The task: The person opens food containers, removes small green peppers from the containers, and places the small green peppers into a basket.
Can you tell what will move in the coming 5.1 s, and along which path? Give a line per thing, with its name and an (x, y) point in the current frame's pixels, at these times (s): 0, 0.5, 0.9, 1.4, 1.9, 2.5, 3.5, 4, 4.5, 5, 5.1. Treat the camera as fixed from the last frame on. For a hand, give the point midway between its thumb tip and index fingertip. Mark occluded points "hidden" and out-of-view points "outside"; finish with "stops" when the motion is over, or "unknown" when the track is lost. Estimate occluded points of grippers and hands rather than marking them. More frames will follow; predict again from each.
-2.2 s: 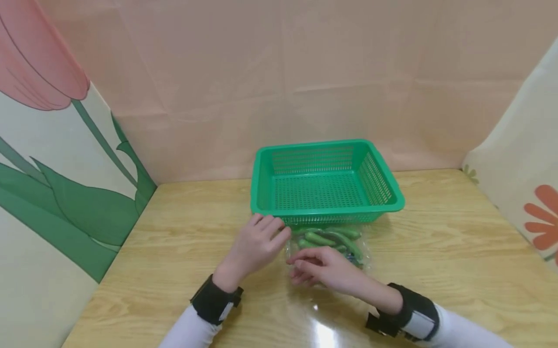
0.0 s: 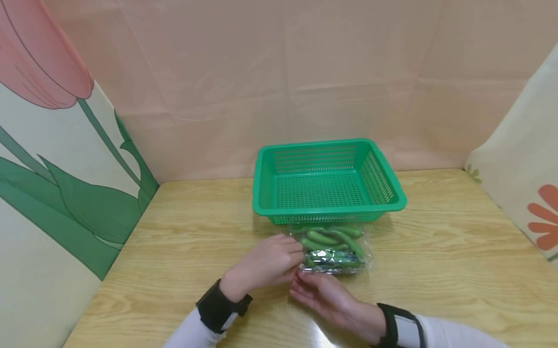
left hand: (314, 265) (313, 267) (311, 267) (309, 265) (318, 263) (355, 264) (397, 268) (393, 266) (391, 263) (395, 259) (395, 258)
right hand: (311, 273) (311, 273) (311, 273) (313, 274) (328, 279) (359, 283) (392, 267) stops

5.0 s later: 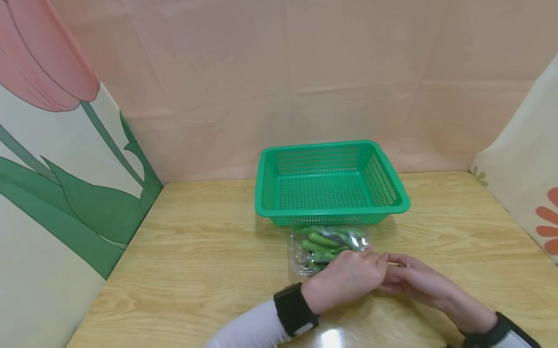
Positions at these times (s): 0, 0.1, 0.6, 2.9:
clear plastic clamshell container: (330, 252) (330, 252) (331, 252) (347, 260)
left hand: (398, 262) (398, 261) (395, 264) (388, 244)
right hand: (391, 269) (392, 269) (390, 271) (412, 263)

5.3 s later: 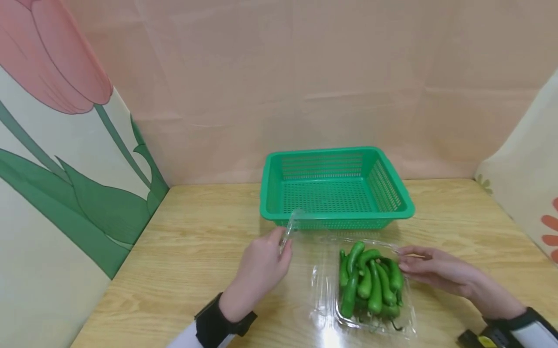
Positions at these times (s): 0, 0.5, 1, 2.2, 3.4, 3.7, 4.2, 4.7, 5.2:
clear plastic clamshell container: (366, 286) (356, 279) (351, 273) (346, 267) stops
left hand: (305, 238) (287, 247) (281, 251) (282, 258) (302, 253) (319, 255) (339, 260) stops

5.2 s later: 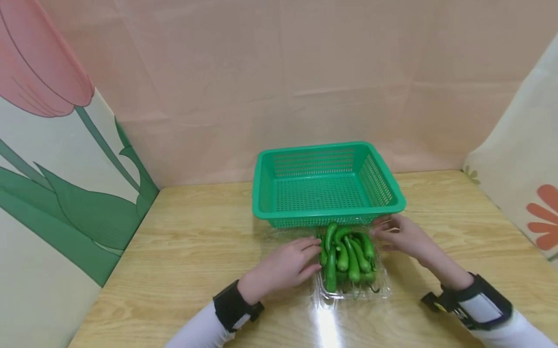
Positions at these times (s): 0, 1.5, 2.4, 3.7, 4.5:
small green pepper: (367, 244) (367, 247) (373, 247) (353, 214) (323, 175)
right hand: (385, 229) (379, 244) (386, 246) (369, 214) (341, 176)

